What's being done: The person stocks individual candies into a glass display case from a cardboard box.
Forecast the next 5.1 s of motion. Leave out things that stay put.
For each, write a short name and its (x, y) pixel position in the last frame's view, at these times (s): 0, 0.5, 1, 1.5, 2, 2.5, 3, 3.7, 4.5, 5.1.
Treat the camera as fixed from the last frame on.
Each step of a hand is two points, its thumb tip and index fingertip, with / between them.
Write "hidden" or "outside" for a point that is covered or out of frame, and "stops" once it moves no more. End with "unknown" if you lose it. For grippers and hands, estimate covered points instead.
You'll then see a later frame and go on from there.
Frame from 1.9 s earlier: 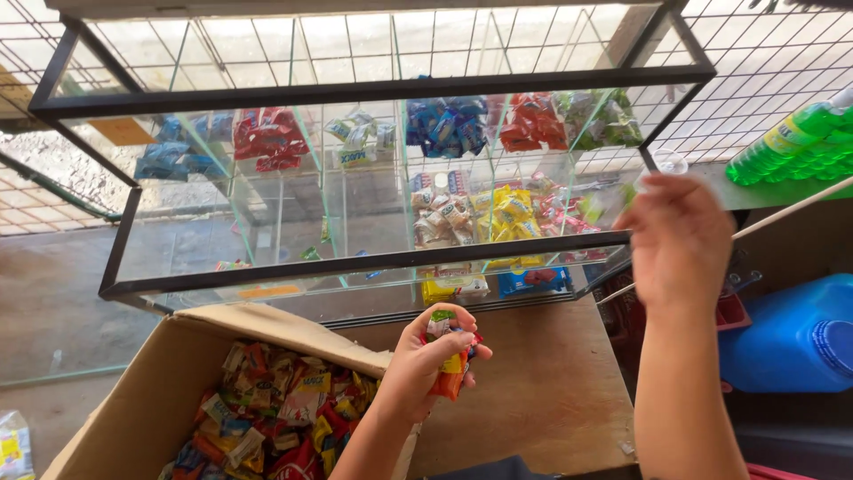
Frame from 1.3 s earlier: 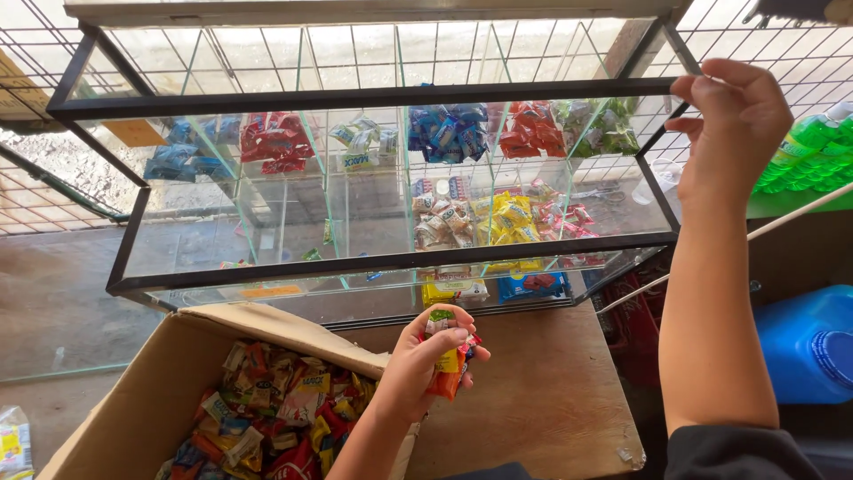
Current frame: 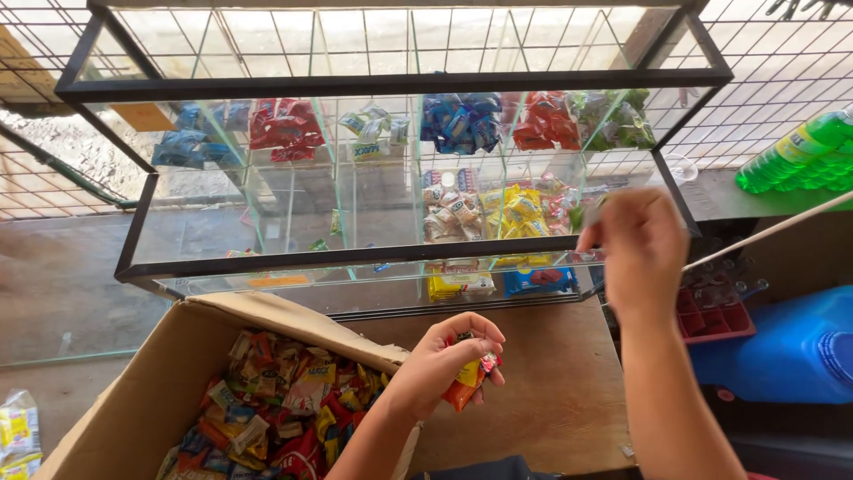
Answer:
handful of assorted candies: (469, 375) (463, 374) (459, 371) (465, 383) (459, 371) (459, 371) (448, 366) (454, 363) (457, 354) (461, 351)
red and white wrapped candy: (489, 361) (481, 354) (478, 358) (460, 470) (469, 447) (508, 387) (597, 263) hidden hidden hidden
yellow wrapped candy: (468, 372) (458, 365) (460, 361) (470, 388) (467, 385) (464, 380) (449, 356) (454, 351) (536, 281) hidden
orange wrapped candy: (458, 395) (453, 391) (452, 386) (459, 407) (456, 402) (455, 396) (445, 382) (453, 376) (460, 358) (476, 345)
left hand: (490, 343)/(498, 343) (478, 333)/(488, 328) (478, 333)/(485, 330) (493, 356)/(493, 354) (488, 350)/(485, 351) (485, 346)/(484, 346) (465, 320)/(473, 320) (454, 308)/(471, 308) (452, 338)/(467, 308) (461, 346)/(469, 307)
right hand: (608, 205)/(610, 211) (723, 89)/(743, 58) (488, 360)/(485, 343) (468, 397)/(472, 375) (461, 466)/(454, 455) (508, 384)/(503, 374) (613, 255)/(623, 247) (468, 360)/(463, 329) (558, 282)/(551, 279) (558, 276)/(558, 263)

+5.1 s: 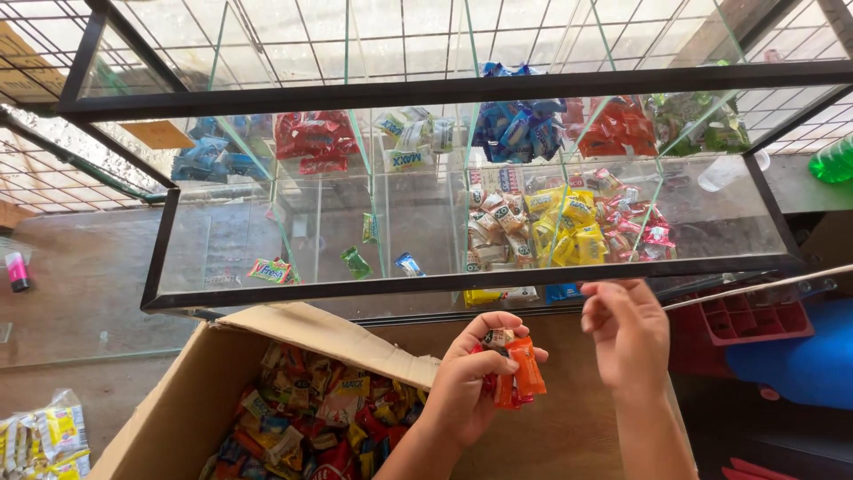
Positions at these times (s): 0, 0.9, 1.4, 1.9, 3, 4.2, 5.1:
handful of assorted candies: (509, 372) (503, 368) (497, 367) (500, 365) (509, 381) (510, 387) (512, 390)
orange wrapped candy: (525, 367) (548, 332) (684, 66) hidden hidden hidden hidden
white and brown wrapped candy: (498, 339) (501, 333) (495, 324) (504, 323) (535, 336) (541, 347) (543, 344)
left hand: (508, 367)/(516, 323) (509, 337)/(520, 317) (492, 328)/(504, 312) (496, 321)/(501, 321) (520, 337)/(526, 336) (535, 351)/(542, 334) (538, 353)/(542, 346)
right hand: (613, 286)/(614, 271) (554, 348)/(551, 327) (712, 67)/(722, 56) (719, 40)/(725, 24) (538, 352)/(535, 324) (577, 356)/(568, 322) (559, 349)/(551, 334)

